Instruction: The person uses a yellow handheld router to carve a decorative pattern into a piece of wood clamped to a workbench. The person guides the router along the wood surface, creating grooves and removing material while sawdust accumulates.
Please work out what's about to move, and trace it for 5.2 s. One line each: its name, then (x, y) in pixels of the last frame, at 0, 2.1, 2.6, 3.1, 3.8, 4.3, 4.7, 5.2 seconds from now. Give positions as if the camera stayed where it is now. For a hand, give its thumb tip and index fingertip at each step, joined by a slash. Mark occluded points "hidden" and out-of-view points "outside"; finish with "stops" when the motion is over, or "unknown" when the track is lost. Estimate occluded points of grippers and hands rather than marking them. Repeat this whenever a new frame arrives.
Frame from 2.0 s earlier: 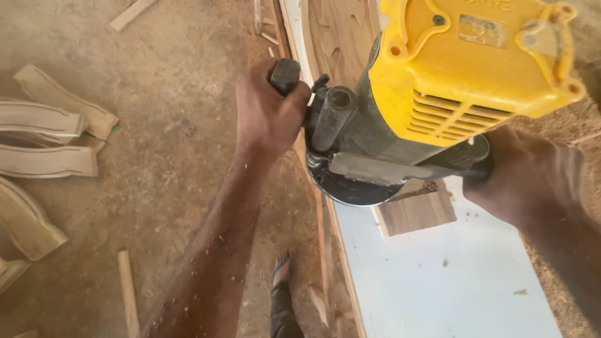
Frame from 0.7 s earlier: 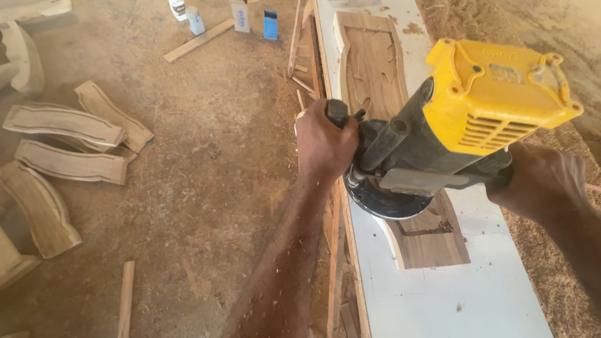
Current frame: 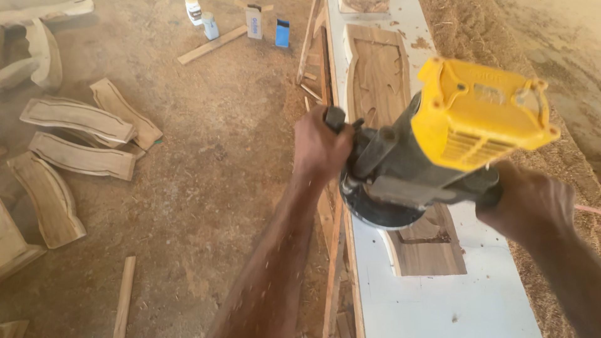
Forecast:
yellow and black handheld router: (435, 147) hidden hidden (413, 124) (407, 142) (423, 140) (426, 141) (423, 150)

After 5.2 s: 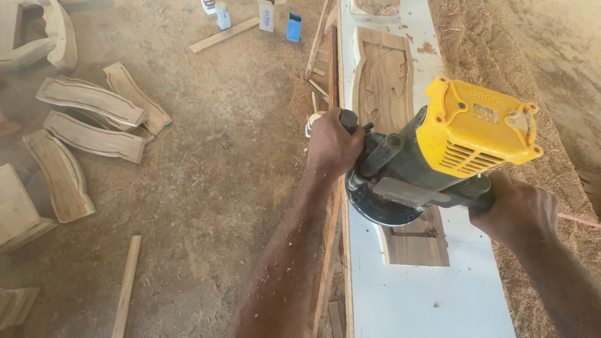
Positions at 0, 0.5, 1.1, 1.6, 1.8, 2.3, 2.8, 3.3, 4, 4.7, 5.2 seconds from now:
yellow and black handheld router: (434, 156) (420, 156) (435, 142) (427, 136) (420, 133) (429, 137) (430, 138) (429, 139) (429, 142) (427, 146) (425, 150)
left hand: (358, 126)/(347, 127) (347, 127)/(338, 127) (354, 124)/(345, 123) (347, 118)/(339, 118) (344, 115)/(337, 116) (352, 117)/(345, 118) (356, 113)/(348, 117) (358, 113)/(351, 115) (359, 116)/(351, 119) (357, 119)/(349, 122) (354, 122)/(346, 125)
right hand: (482, 196)/(492, 197) (468, 199)/(482, 203) (474, 187)/(487, 174) (472, 183)/(484, 177) (463, 185)/(475, 177) (474, 187)/(485, 183) (474, 192)/(489, 199) (476, 196)/(488, 202) (473, 199)/(487, 209) (470, 202)/(485, 211) (467, 203)/(482, 217)

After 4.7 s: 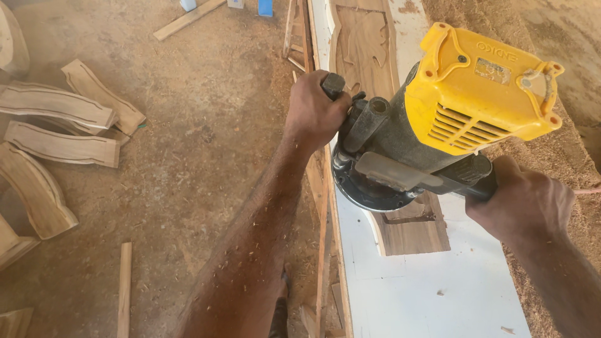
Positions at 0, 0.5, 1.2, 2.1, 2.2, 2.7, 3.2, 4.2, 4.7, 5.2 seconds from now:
yellow and black handheld router: (430, 120) (428, 126) (413, 125) (417, 138) (420, 140) (443, 141) (441, 140) (421, 128) (413, 127) (440, 137)
left hand: (344, 97)/(334, 102) (340, 101)/(331, 106) (321, 107)/(316, 112) (314, 146)/(315, 155) (315, 152)/(317, 161) (332, 173)/(333, 181) (346, 185)/(348, 191) (320, 148)/(316, 155) (314, 137)/(311, 144) (336, 169)/(335, 176)
right hand: (482, 180)/(500, 189) (479, 181)/(498, 196) (464, 172)/(481, 170) (472, 152)/(479, 133) (474, 150)/(473, 116) (464, 138)/(450, 108) (476, 142)/(465, 110) (471, 148)/(485, 135) (466, 157)/(473, 140) (459, 132)/(449, 100)

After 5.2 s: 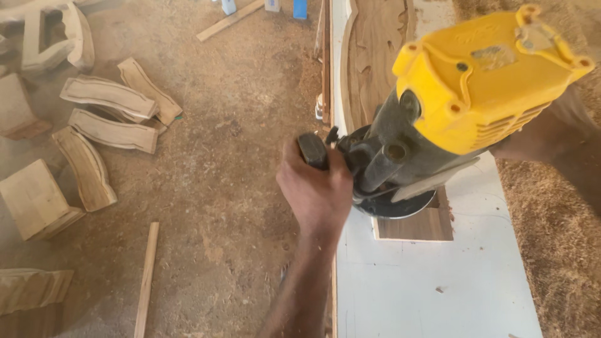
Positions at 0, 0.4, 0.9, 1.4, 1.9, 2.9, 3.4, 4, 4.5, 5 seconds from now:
yellow and black handheld router: (441, 122) (430, 115) (417, 111) (414, 108) (422, 110) (384, 141) (387, 132) (397, 134) (397, 130) (397, 126)
left hand: (323, 150)/(322, 157) (314, 131)/(311, 138) (309, 115)/(304, 120) (312, 107)/(305, 114) (312, 118)/(309, 123) (309, 127)/(305, 129) (308, 117)/(303, 120) (306, 131)/(301, 138) (301, 136)/(298, 144) (307, 136)/(305, 145)
right hand: (471, 121)/(457, 83) (495, 145)/(509, 130) (481, 164)/(498, 143) (481, 165)/(498, 149) (486, 153)/(498, 131) (453, 157)/(457, 137) (454, 164)/(466, 152) (469, 151)/(474, 151) (467, 152)/(482, 155) (461, 147)/(475, 148)

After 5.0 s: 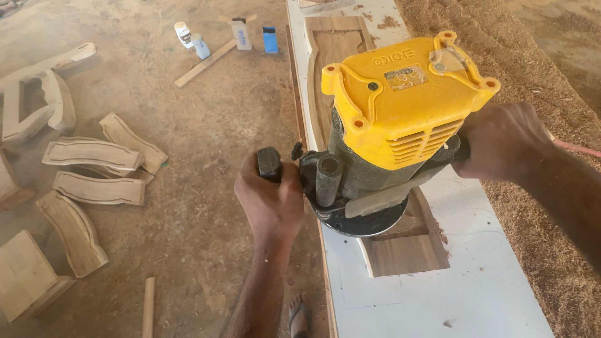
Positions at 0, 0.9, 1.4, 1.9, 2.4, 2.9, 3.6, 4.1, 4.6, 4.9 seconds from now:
yellow and black handheld router: (387, 141) (388, 132) (388, 130) (387, 130) (380, 145) (382, 152) (385, 147) (389, 141) (382, 138) (374, 141)
left hand: (283, 167)/(282, 177) (294, 162)/(293, 173) (298, 161)/(297, 170) (298, 158)/(296, 166) (289, 157)/(288, 164) (284, 173)/(284, 179) (291, 170)/(288, 180) (295, 167)/(293, 176) (293, 163)/(293, 173) (288, 161)/(288, 166)
right hand: (463, 154)/(479, 152) (457, 141)/(470, 141) (455, 140)/(465, 138) (453, 138)/(460, 134) (456, 162)/(458, 144) (461, 155)/(466, 155) (459, 153)/(465, 148) (461, 146)/(472, 148) (452, 140)/(455, 137) (450, 150)/(449, 141)

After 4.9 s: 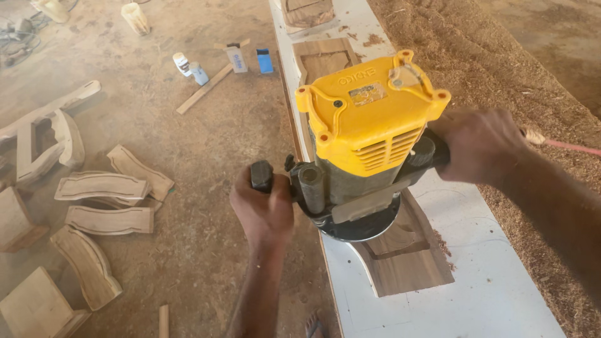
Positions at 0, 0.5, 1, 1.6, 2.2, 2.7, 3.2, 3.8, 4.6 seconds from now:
yellow and black handheld router: (364, 153) (365, 174) (371, 172) (378, 166) (372, 165) (371, 190) (384, 188) (404, 185) (413, 180)
left hand: (276, 180)/(277, 185) (264, 198)/(264, 204) (272, 201)/(274, 207) (280, 195)/(280, 204) (275, 189)/(273, 200) (270, 215)/(270, 220) (275, 216)/(274, 224) (287, 209)/(283, 220) (291, 220)/(289, 229)
right hand: (444, 156)/(442, 147) (452, 172)/(453, 161) (456, 166)/(461, 166) (459, 164)/(465, 159) (456, 170)/(457, 164) (459, 189)/(456, 175) (476, 182)/(476, 180) (499, 191)/(516, 191) (488, 179)/(478, 134)

